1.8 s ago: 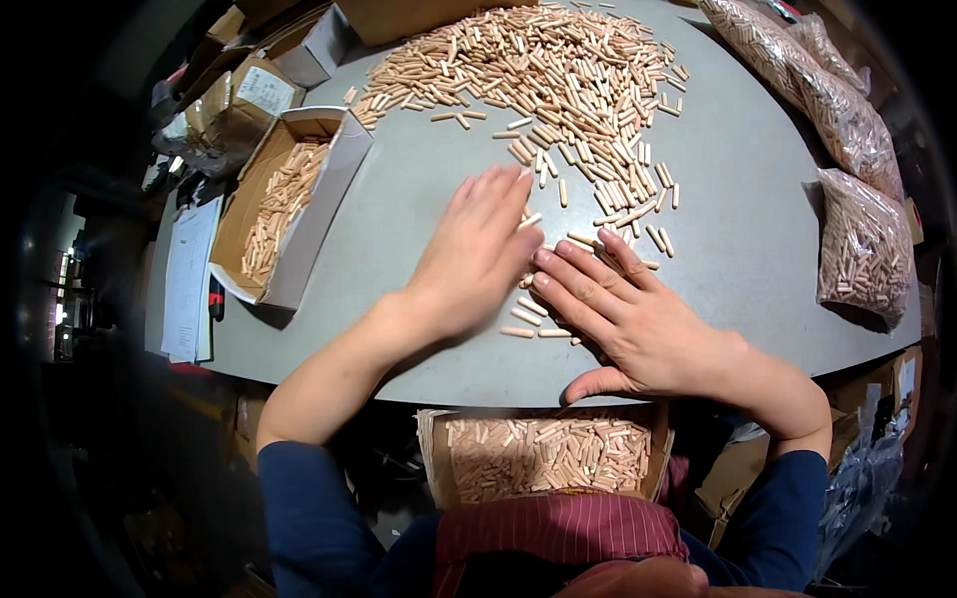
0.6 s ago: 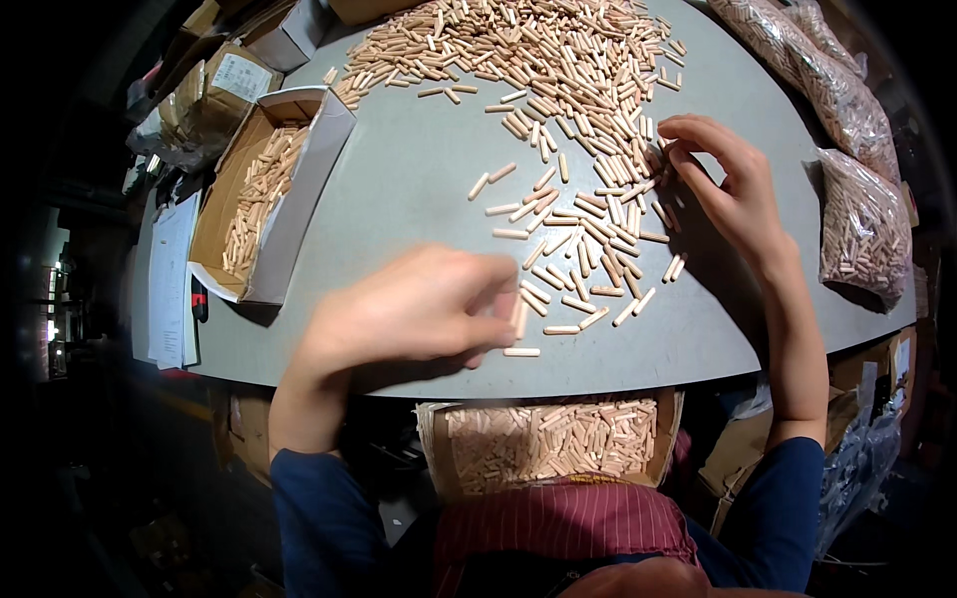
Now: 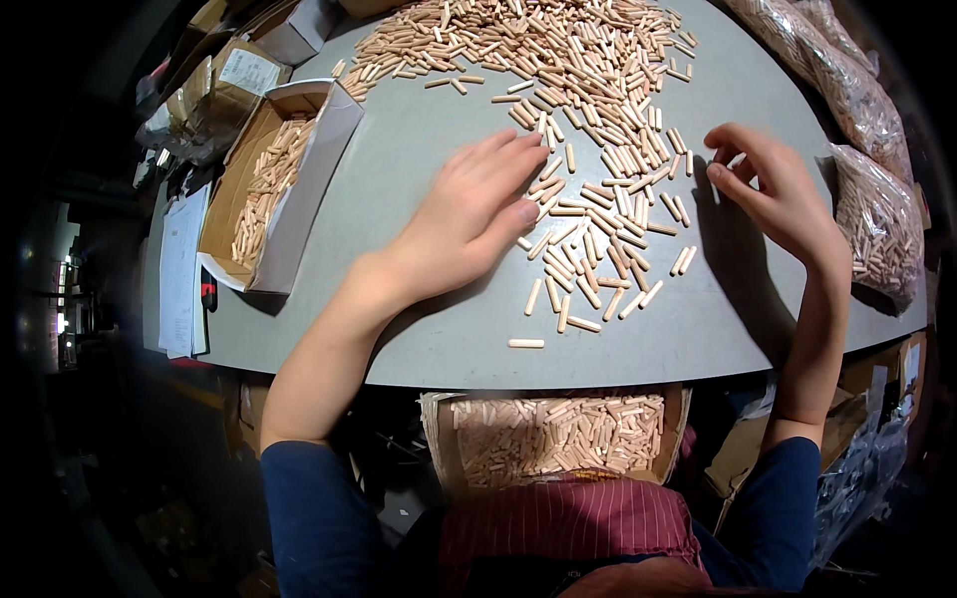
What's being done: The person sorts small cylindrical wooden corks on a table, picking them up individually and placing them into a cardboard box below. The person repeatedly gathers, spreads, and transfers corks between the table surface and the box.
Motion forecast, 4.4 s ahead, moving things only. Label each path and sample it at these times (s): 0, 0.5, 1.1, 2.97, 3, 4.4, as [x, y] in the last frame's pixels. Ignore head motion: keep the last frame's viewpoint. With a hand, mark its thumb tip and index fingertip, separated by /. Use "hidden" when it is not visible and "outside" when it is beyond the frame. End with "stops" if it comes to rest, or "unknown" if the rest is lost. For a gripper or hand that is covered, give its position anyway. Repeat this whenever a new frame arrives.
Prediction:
bunch of small wooden corks: [595, 247] [592, 245] [598, 253] [567, 300] stops
left hand: [530, 207]/[544, 152] [516, 221]/[530, 202] [531, 256]/[528, 243] [497, 408]/[522, 409] [501, 393]/[527, 394] [513, 215]/[533, 199]
right hand: [718, 172]/[713, 147] [690, 250]/[672, 217] [683, 277]/[666, 243] [688, 403]/[649, 394] [692, 389]/[655, 379] [672, 267]/[643, 242]

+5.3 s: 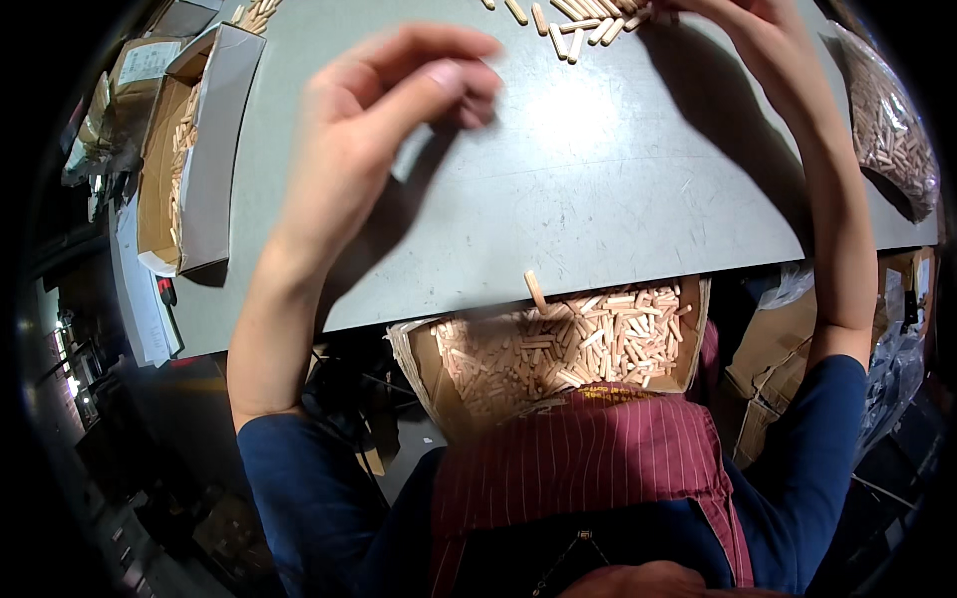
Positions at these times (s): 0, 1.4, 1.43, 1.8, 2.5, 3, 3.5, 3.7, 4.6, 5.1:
bunch of small wooden corks: hidden [541, 62] [541, 60] [542, 67] [549, 130] [550, 129] [535, 144] [530, 147] [539, 159] [539, 159]
left hand: [456, 91]/[484, 64] [455, 79]/[409, 18] [459, 83]/[413, 20] [499, 121]/[460, 25] [449, 67]/[430, 5] [439, 66]/[442, 15] [448, 77]/[461, 21] [455, 79]/[469, 29] [503, 108]/[493, 86] [503, 117]/[490, 100]
right hand: outside [672, 15]/outside [671, 16]/outside [623, 38]/[584, 10] [582, 48]/outside [598, 66]/[568, 53] [574, 91]/[563, 73] [571, 96]/[563, 78] [575, 94]/[560, 67] [567, 106]/[575, 86]

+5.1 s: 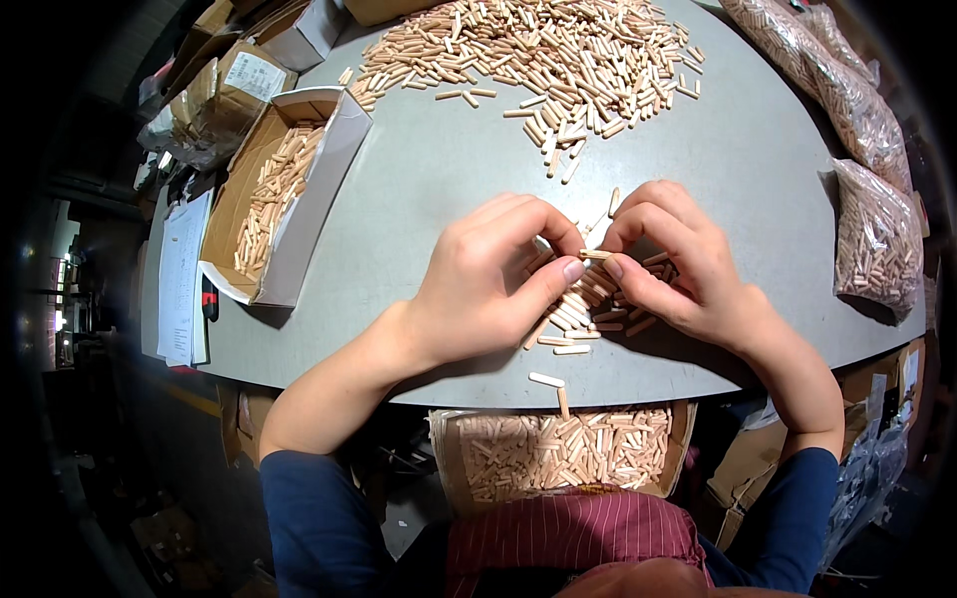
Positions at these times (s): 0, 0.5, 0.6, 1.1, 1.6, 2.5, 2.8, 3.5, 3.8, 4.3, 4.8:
small wooden cork: [595, 254] [588, 271] [589, 277] [598, 331] [602, 305] [593, 297] [589, 313] [589, 330] [583, 300] [602, 265] [478, 178]
left hand: [569, 268]/[563, 253] [568, 266]/[564, 258] [569, 272]/[566, 264] [567, 343]/[571, 329] [577, 301]/[575, 292] [580, 299]/[580, 291] [575, 315]/[572, 309] [568, 330]/[567, 324] [569, 291]/[569, 290] [589, 266]/[587, 261] [457, 157]/[484, 174]
right hand: [615, 267]/[624, 252] [600, 296]/[621, 280] [598, 302]/[618, 286] [614, 352]/[627, 335] [609, 332]/[628, 313] [598, 311]/[618, 308] [600, 327]/[622, 323] [608, 339]/[614, 338] [594, 329]/[602, 309] [610, 280]/[609, 277] [628, 205]/[619, 191]

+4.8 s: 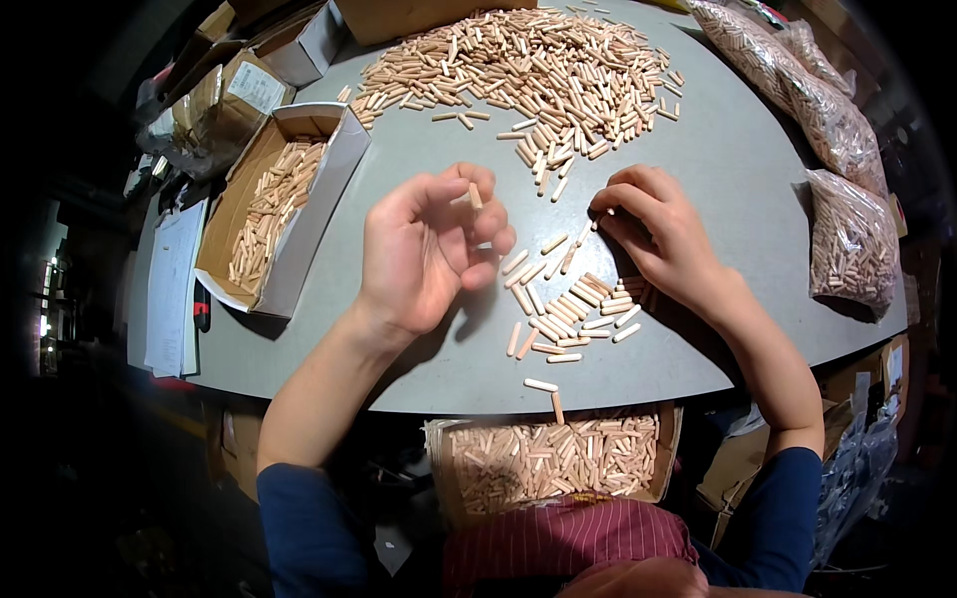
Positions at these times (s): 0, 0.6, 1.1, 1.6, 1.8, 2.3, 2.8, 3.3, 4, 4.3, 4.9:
bunch of small wooden corks: [573, 305] [573, 305] [573, 305] [573, 305] [573, 305] [572, 304] [581, 303] [564, 327] [560, 342] [555, 349] [550, 365]
left hand: [456, 176]/[481, 192] [555, 245]/[546, 256] [491, 208]/[491, 212] [266, 187]/[258, 182] [374, 249]/[360, 201] [565, 373]/[533, 250] [604, 407]/[627, 309] [449, 306]/[454, 257] [473, 341]/[493, 297] [474, 330]/[501, 285] [562, 324]/[591, 251]
right hand: [611, 223]/[603, 209] [599, 256]/[594, 243] [589, 223]/[580, 213] [664, 143]/[657, 125] [665, 145]/[662, 122] [657, 154]/[668, 111] [645, 176]/[642, 145] [691, 256]/[656, 216] [671, 368]/[625, 348] [662, 338]/[620, 316] [623, 205]/[610, 185]

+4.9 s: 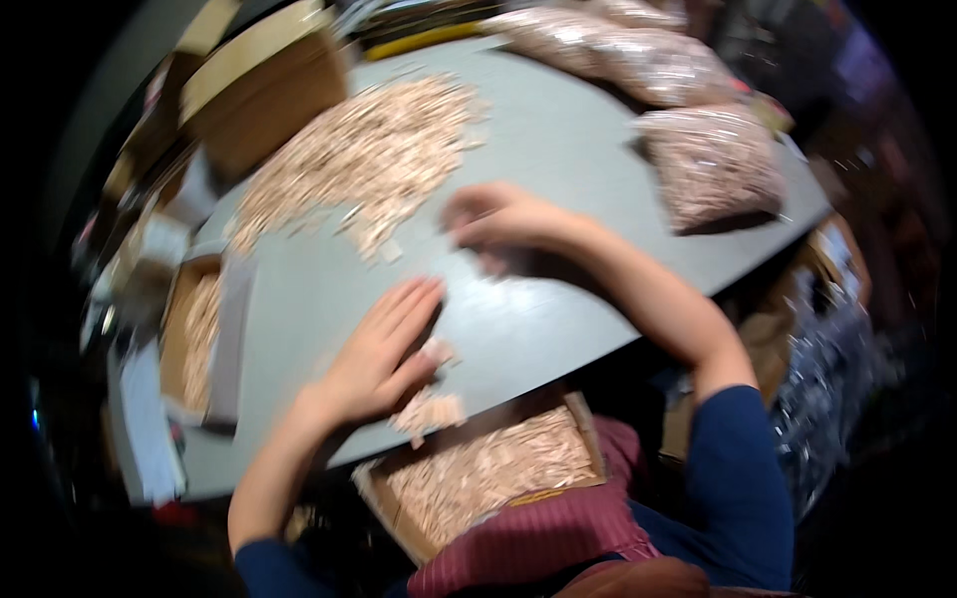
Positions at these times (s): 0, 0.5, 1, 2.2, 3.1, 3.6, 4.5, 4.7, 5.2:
bunch of small wooden corks: hidden hidden [361, 176] [400, 295] [400, 286] [398, 270] [395, 276] [400, 279] [401, 287]
left hand: [430, 360]/[434, 293] [465, 505]/[497, 451] [403, 178]/[395, 143] [420, 349]/[429, 276] [411, 346]/[376, 266] [376, 307]/[341, 252] [413, 330]/[359, 253] [412, 327]/[357, 256] [437, 361]/[408, 266]
right hand: [454, 243]/[442, 230] [446, 249]/[438, 240] [461, 205]/[452, 197] [477, 368]/[432, 345] [444, 388]/[392, 299] [421, 363]/[393, 274] [464, 224]/[463, 167] [477, 195]/[486, 148] unknown

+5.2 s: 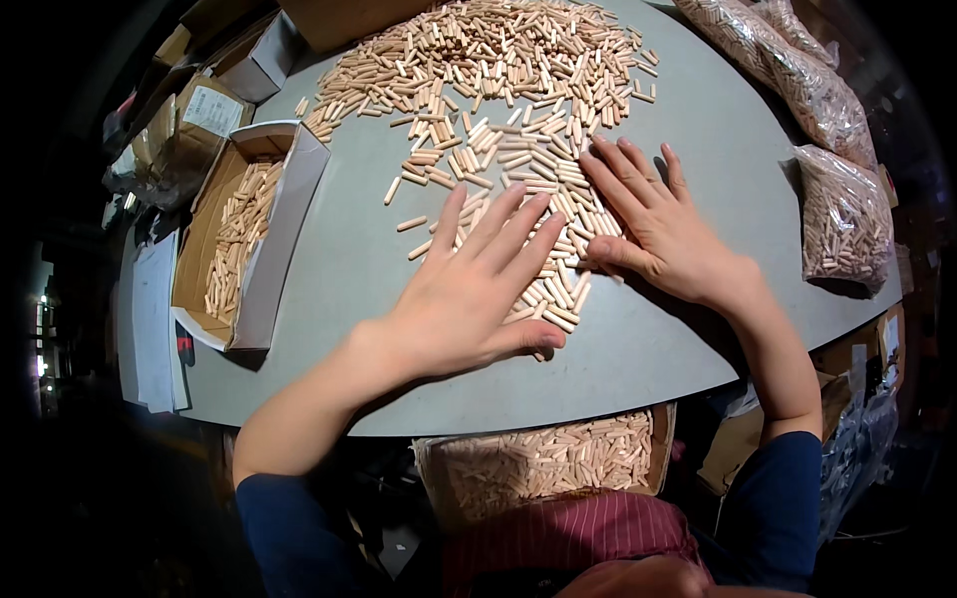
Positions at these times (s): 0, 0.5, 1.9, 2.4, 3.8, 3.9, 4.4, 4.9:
small wooden cork: hidden hidden [634, 211] [562, 311] [487, 211] [492, 219] hidden hidden
small wooden cork: hidden hidden hidden hidden hidden [624, 225] [575, 329] [578, 350]
left hand: [552, 333]/[551, 209] [502, 213]/[444, 137] [522, 267]/[508, 183] [550, 329]/[571, 285] [491, 210]/[516, 211] [499, 217]/[524, 226] [568, 327]/[570, 340] [570, 356]/[573, 361]

